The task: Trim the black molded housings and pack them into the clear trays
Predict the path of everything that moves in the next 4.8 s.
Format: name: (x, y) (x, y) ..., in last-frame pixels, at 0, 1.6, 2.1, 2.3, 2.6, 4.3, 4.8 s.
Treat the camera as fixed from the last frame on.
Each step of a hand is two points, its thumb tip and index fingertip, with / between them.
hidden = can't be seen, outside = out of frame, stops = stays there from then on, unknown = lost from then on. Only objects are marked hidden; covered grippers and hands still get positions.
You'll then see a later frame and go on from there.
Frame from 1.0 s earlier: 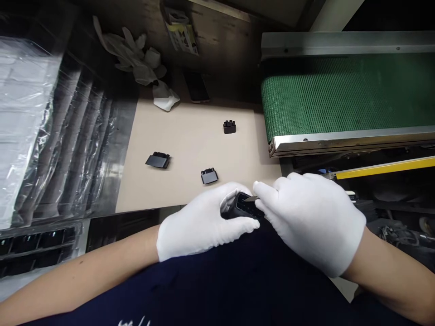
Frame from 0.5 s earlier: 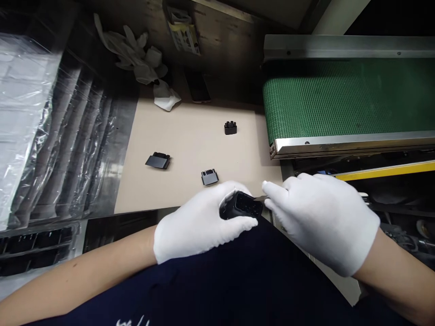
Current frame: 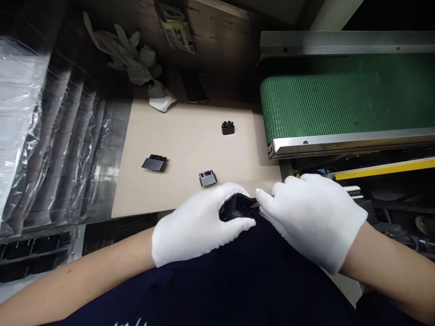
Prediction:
black molded housing: (238, 207) (226, 174) (218, 148) (215, 141) (210, 127) stops
slim metal trimming knife: (257, 205) (256, 164) (286, 177) (281, 185) (259, 175) (260, 168) (260, 168)
black air blow gun: hidden hidden hidden hidden hidden (289, 238) (278, 252)
left hand: (254, 218)/(248, 207) (237, 172)/(235, 165) unknown
right hand: (268, 213)/(275, 212) (242, 171)/(242, 175) (278, 184)/(269, 179) (281, 188)/(273, 183) (264, 181)/(256, 174) (282, 246)/(288, 249) (276, 263)/(287, 268)

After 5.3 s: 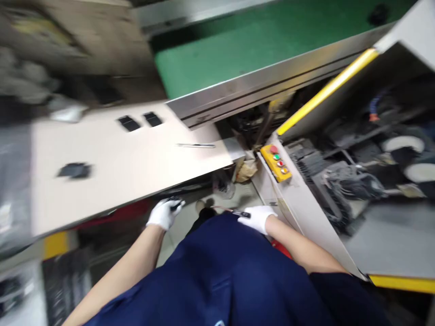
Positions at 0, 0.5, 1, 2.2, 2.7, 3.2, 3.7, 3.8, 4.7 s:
black molded housing: (175, 205) (153, 215) (169, 220) (150, 215) (148, 213) (160, 220) (160, 218) (161, 219) (162, 228)
black air blow gun: (241, 215) (237, 208) (233, 210) hidden (223, 205) (226, 203) (223, 206) (224, 209) (225, 196)
left hand: (178, 194)/(177, 194) (164, 212)/(162, 208) (175, 215)/(174, 210) (153, 209)/(154, 207) (156, 207)/(156, 203) (169, 217)/(167, 209) (168, 212)/(168, 208) (167, 209)/(168, 206) (174, 226)/(186, 218)
right hand: (237, 222)/(243, 223) (234, 216)/(240, 217) (230, 218)/(235, 219) unknown

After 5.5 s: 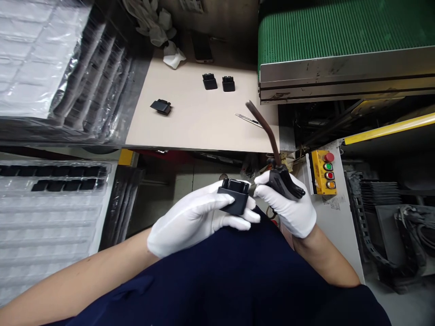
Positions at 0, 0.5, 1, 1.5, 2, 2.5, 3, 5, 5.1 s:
black molded housing: (233, 197) (228, 197) (224, 195) (230, 191) (220, 180) (186, 189) (116, 169) (14, 183) (14, 183)
black air blow gun: (283, 179) (276, 176) (263, 187) (262, 185) (260, 184) (273, 180) (226, 167) (166, 180) (167, 179)
left hand: (237, 197)/(252, 194) (232, 198)/(246, 193) (227, 194)/(242, 172) (230, 187)/(241, 169) (216, 165)/(241, 174) (164, 171)/(216, 173) (81, 149)/(140, 153) (49, 173)/(52, 169) (87, 171)/(99, 165)
right hand: (256, 189)/(258, 184) (252, 179)/(253, 180) (238, 199)/(240, 191) (241, 198)/(242, 189) (236, 195)/(239, 192) (248, 189)/(248, 189) (203, 177)/(210, 181) (152, 186)/(168, 191) (153, 184)/(169, 190)

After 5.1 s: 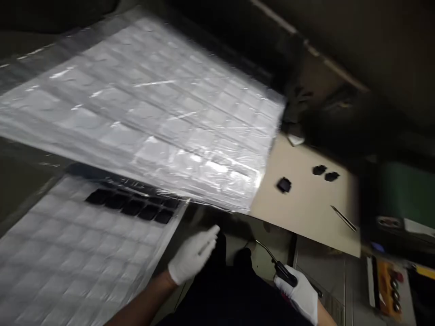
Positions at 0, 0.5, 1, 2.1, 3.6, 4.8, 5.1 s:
black molded housing: (284, 185) (287, 183) (281, 251) (264, 240) (274, 246) (286, 254) (317, 269)
black air blow gun: (284, 273) (319, 306) (341, 309) (328, 295) (317, 285) (324, 294) (347, 282)
left hand: (213, 235)/(216, 225) (292, 186)/(282, 181) (289, 249)/(285, 245) (273, 239)/(269, 233) (278, 250)/(275, 238) (288, 258)/(291, 242) (330, 281)/(315, 253)
right hand: (277, 279)/(282, 286) (313, 311)/(317, 317) (336, 319)/(343, 323) (325, 304)/(324, 303) (315, 294)/(313, 293) (325, 310)/(323, 308) (346, 283)/(337, 277)

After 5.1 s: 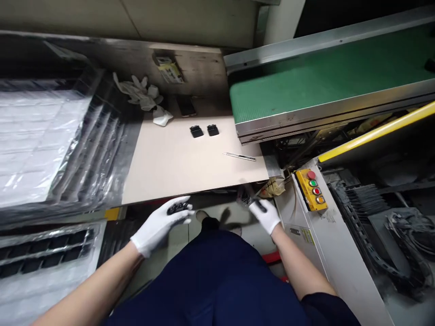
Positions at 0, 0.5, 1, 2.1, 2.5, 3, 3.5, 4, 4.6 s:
black molded housing: (178, 208) (171, 177) (148, 150) (121, 123) (145, 132) (91, 112) (81, 111) (99, 116) (111, 120)
left hand: (191, 210)/(191, 197) (170, 179)/(188, 168) (145, 151)/(166, 142) (107, 115)/(127, 115) (140, 125)/(159, 126) (71, 105)/(120, 106) (60, 102)/(113, 105) (85, 108)/(125, 111) (103, 118)/(125, 125)
right hand: (252, 205)/(254, 206) (263, 187)/(264, 188) (210, 193)/(213, 200) (133, 125)/(143, 139) (149, 138)/(149, 144) (144, 130)/(137, 133) (138, 132)/(133, 138) (148, 124)/(141, 126) (149, 127)/(144, 132)

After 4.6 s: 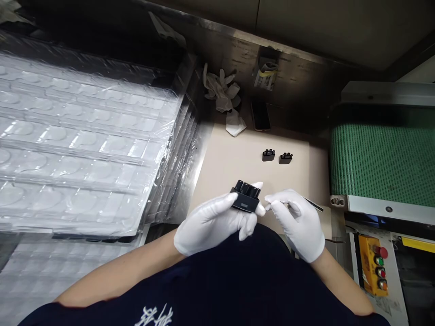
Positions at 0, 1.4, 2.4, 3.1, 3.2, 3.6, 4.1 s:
black molded housing: (245, 197) (327, 254) outside (362, 300) (356, 294) (341, 273) (327, 254)
left hand: (237, 192)/(264, 212) (334, 263)/(321, 247) outside/(387, 293) (377, 308)/(348, 258) (373, 301)/(345, 255) (348, 269)/(339, 244) (351, 267)/(331, 237)
right hand: (272, 201)/(266, 206) (328, 274)/(316, 266) (428, 325)/outside (392, 298)/(365, 308) (383, 289)/(358, 303) (362, 264)/(353, 293) (336, 250)/(347, 278)

